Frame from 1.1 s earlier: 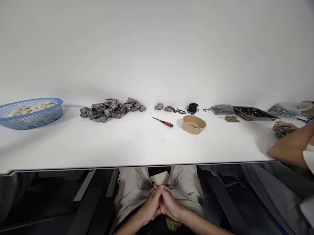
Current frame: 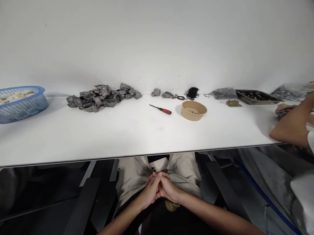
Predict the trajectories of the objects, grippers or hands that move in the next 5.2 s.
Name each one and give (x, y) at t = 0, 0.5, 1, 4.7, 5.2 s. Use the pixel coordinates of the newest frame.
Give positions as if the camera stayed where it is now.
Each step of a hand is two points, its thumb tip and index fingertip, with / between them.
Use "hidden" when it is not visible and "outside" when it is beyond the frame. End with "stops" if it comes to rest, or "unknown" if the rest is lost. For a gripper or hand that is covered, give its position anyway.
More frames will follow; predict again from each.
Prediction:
right hand: (154, 171)/(148, 184) (155, 170)/(146, 181) (154, 170)/(147, 182) (150, 164)/(144, 175) (150, 165)/(146, 174)

